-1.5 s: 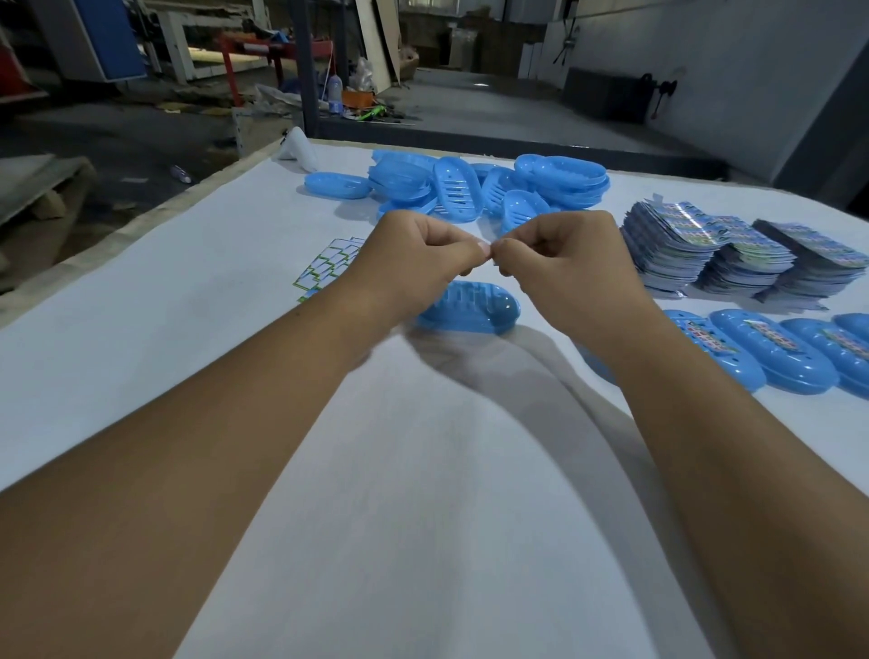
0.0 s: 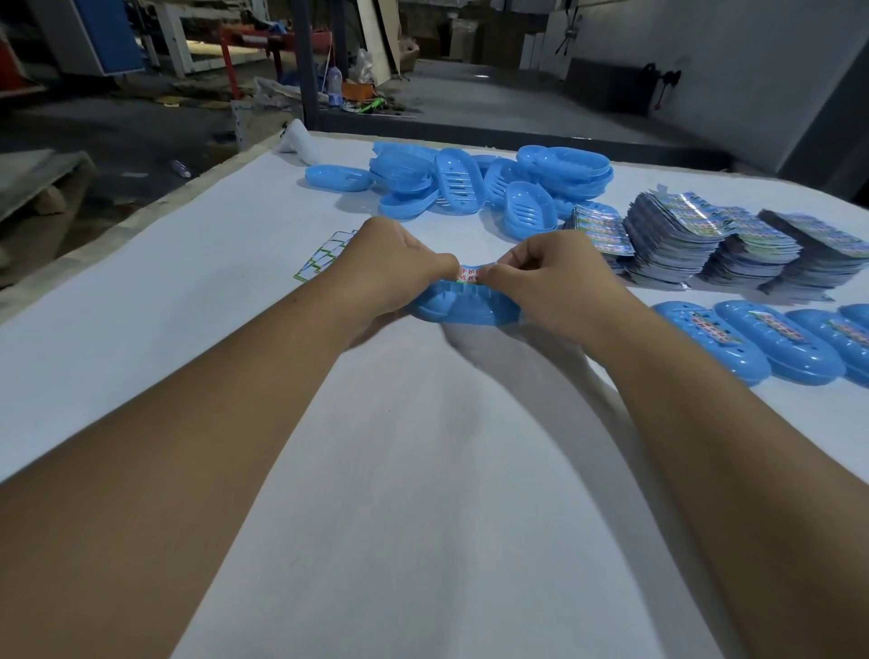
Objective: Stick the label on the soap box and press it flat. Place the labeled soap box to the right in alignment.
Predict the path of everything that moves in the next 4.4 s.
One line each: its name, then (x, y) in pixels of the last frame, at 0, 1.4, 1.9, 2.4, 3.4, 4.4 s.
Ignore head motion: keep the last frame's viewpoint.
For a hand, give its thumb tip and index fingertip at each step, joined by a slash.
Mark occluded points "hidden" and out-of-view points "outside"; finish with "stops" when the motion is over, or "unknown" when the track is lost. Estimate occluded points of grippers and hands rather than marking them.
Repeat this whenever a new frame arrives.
blue plastic soap box: (464, 298) (465, 301) (467, 302) (469, 304) (460, 299) (567, 351)
left hand: (468, 272)/(445, 285) (471, 287)/(453, 291) (469, 278)/(442, 294) (467, 268)/(438, 277) (425, 209)/(403, 253) (439, 224)/(416, 255)
right hand: (478, 265)/(499, 289) (471, 279)/(495, 293) (471, 277)/(497, 298) (476, 270)/(503, 291) (462, 290)/(454, 250) (509, 323)/(536, 306)

